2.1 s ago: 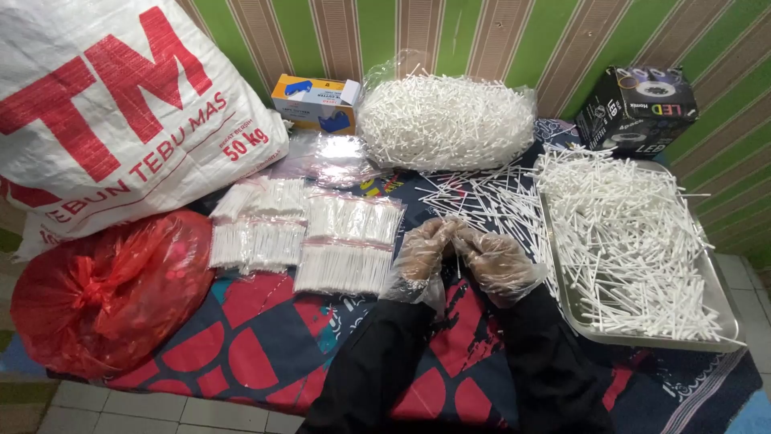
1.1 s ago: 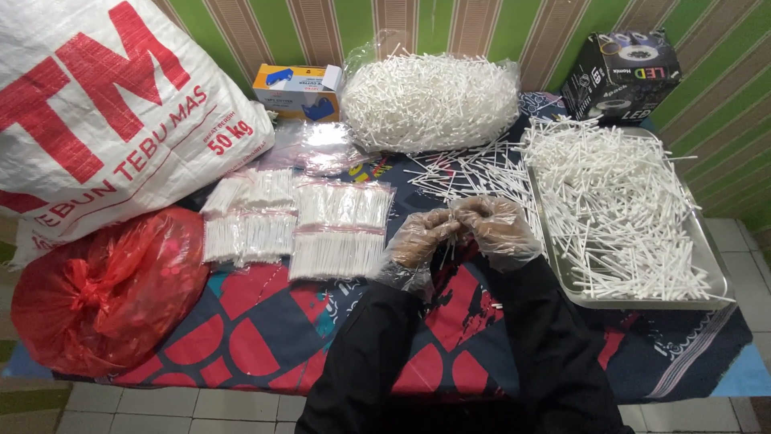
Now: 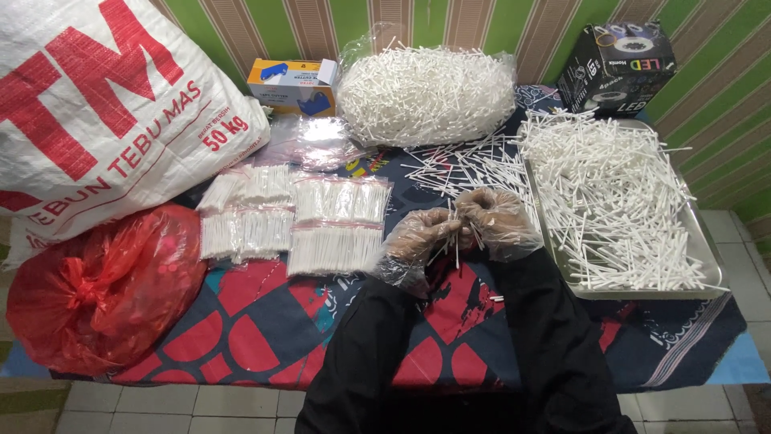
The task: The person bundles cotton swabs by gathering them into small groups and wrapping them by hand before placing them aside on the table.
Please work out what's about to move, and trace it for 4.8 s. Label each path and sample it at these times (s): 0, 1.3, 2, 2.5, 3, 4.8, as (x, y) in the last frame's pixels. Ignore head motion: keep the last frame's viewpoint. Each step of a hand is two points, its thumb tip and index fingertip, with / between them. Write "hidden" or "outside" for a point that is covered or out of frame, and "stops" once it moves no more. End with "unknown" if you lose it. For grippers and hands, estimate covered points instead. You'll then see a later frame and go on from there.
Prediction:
small bunch of white cotton swabs: (453, 239) (449, 234) (446, 222) (441, 221) (450, 221) (458, 214)
left hand: (470, 226)/(472, 219) (459, 221)/(461, 213) (452, 207)/(450, 196) (442, 201)/(443, 192) (461, 213)/(459, 201) (468, 230)/(460, 192)
right hand: (451, 207)/(454, 205) (480, 183)/(486, 183) (445, 228)/(446, 218) (454, 236)/(461, 239) (468, 214)/(473, 205) (483, 222)/(474, 192)

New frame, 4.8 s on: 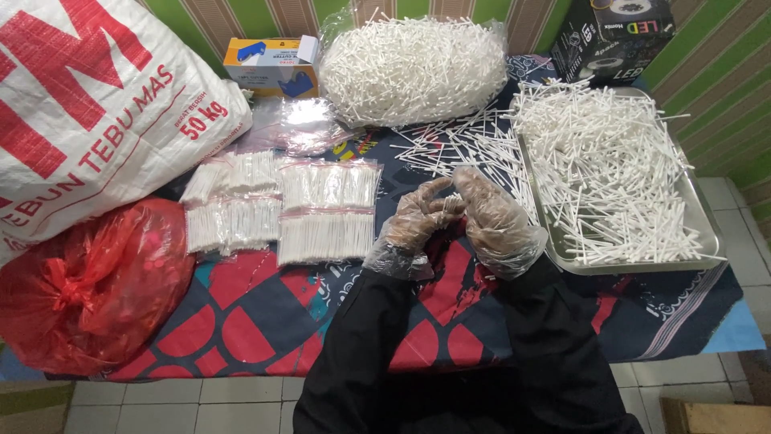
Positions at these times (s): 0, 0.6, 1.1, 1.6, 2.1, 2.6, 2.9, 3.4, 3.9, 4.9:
small bunch of white cotton swabs: (452, 203) (452, 203) (451, 206) (456, 204) (452, 208) (446, 208) (448, 210) (448, 250) (416, 293) (409, 295)
left hand: (461, 219)/(453, 180) (456, 214)/(451, 176) (454, 218)/(455, 178) (453, 211)/(449, 174) (459, 211)/(448, 174) (462, 215)/(451, 173) (462, 218)/(458, 175) (462, 268)/(452, 244) (415, 309)/(409, 279) (414, 309)/(411, 284)
right hand: (477, 209)/(467, 179) (457, 204)/(463, 181) (458, 216)/(455, 192) (464, 195)/(465, 188) (460, 204)/(457, 192) (459, 207)/(462, 176) (448, 210)/(448, 203) (439, 254)/(436, 245) (404, 267)/(403, 268) (418, 311)/(414, 300)

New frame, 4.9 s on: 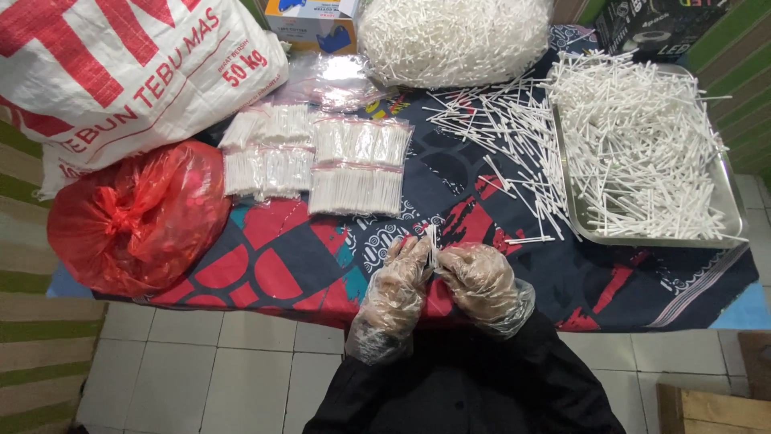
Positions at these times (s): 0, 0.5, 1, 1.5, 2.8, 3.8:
small bunch of white cotton swabs: hidden hidden hidden hidden (493, 173) (493, 189)
left hand: (432, 268)/(432, 243) (431, 271)/(430, 243) (456, 206)/(467, 185) (488, 174)/(506, 140) (511, 158)/(515, 147) (510, 185)/(509, 180)
right hand: (438, 267)/(434, 257) (444, 260)/(447, 247) (512, 137)/(518, 144) (509, 163)/(522, 170) (491, 164)/(499, 166) (488, 168)/(490, 164)

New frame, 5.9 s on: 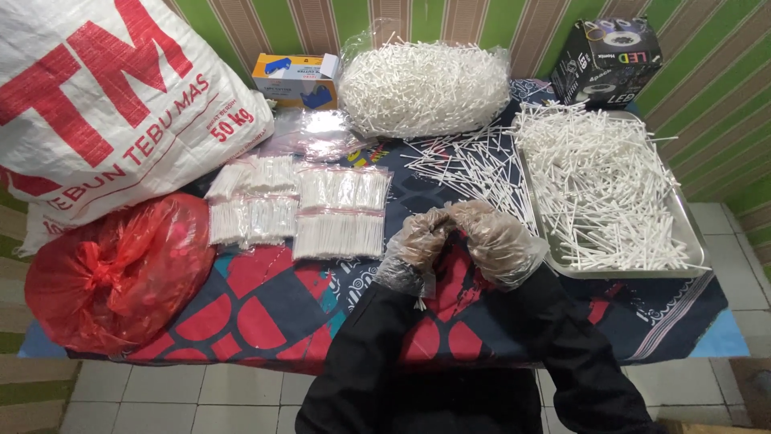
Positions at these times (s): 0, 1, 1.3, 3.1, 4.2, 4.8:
small bunch of white cotton swabs: (446, 223) (396, 221) (414, 230) (419, 243) (422, 246) (424, 237)
left hand: (445, 233)/(455, 214) (398, 207)/(396, 201) (422, 221)/(420, 215) (427, 232)/(424, 225) (432, 234)/(428, 227) (442, 230)/(438, 224)
right hand: (486, 220)/(469, 199) (486, 256)/(484, 243) (465, 229)/(459, 232) (483, 219)/(486, 217) (479, 204)/(478, 207) (430, 233)/(430, 228)

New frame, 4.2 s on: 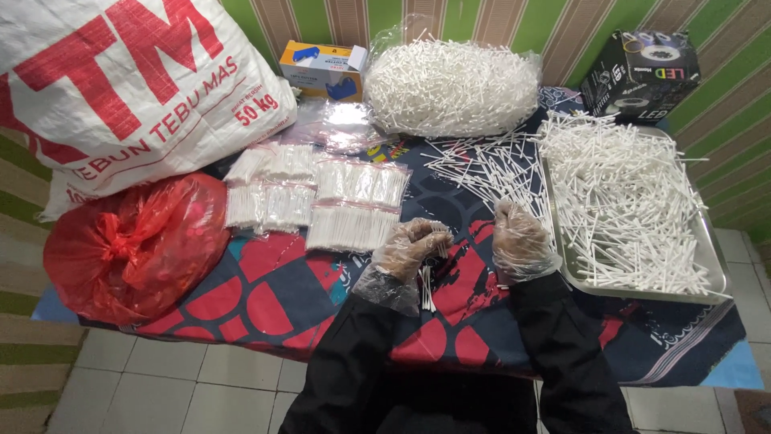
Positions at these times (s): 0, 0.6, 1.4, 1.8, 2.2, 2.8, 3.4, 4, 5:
small bunch of white cotton swabs: (441, 245) (442, 236) (445, 237) (445, 239) (437, 239) (441, 248) (421, 284) stops
left hand: (452, 233)/(448, 227) (462, 231)/(458, 225) (444, 237)/(451, 234) (446, 238)/(450, 235) (421, 236)/(447, 236) (439, 258)/(438, 254) (427, 294)/(418, 269) (422, 308)/(411, 284) (405, 263)/(395, 271)
right hand: (500, 208)/(499, 211) (449, 233)/(449, 228) (458, 239)/(448, 230) (449, 239)/(446, 235) (474, 252)/(463, 226) (459, 249)/(444, 241) (410, 270)/(412, 274) (433, 285)/(434, 264) (517, 238)/(530, 251)

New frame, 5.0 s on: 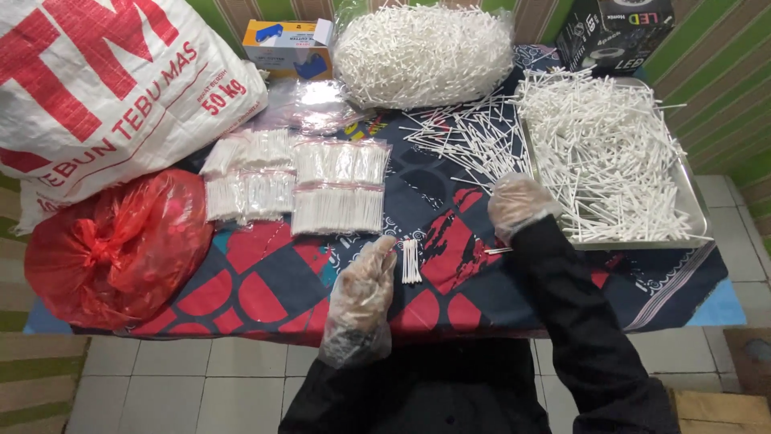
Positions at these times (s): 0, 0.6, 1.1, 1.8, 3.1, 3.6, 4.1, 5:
small bunch of white cotton swabs: hidden hidden hidden (467, 168) (454, 178) (458, 182) (456, 182) (445, 172)
left hand: (398, 244)/(387, 253) (462, 195)/(470, 185) (471, 190)/(475, 176) (469, 148)/(469, 151) (454, 161)/(455, 151) (459, 168)/(461, 158) (459, 170)/(461, 164) (463, 170)/(462, 169)
right hand: (507, 208)/(521, 220) (498, 182)/(505, 188) (508, 169)/(509, 175) (466, 170)/(480, 164) (468, 185)/(473, 183) (459, 188)/(471, 180) (466, 195)/(476, 187) (511, 259)/(515, 256)

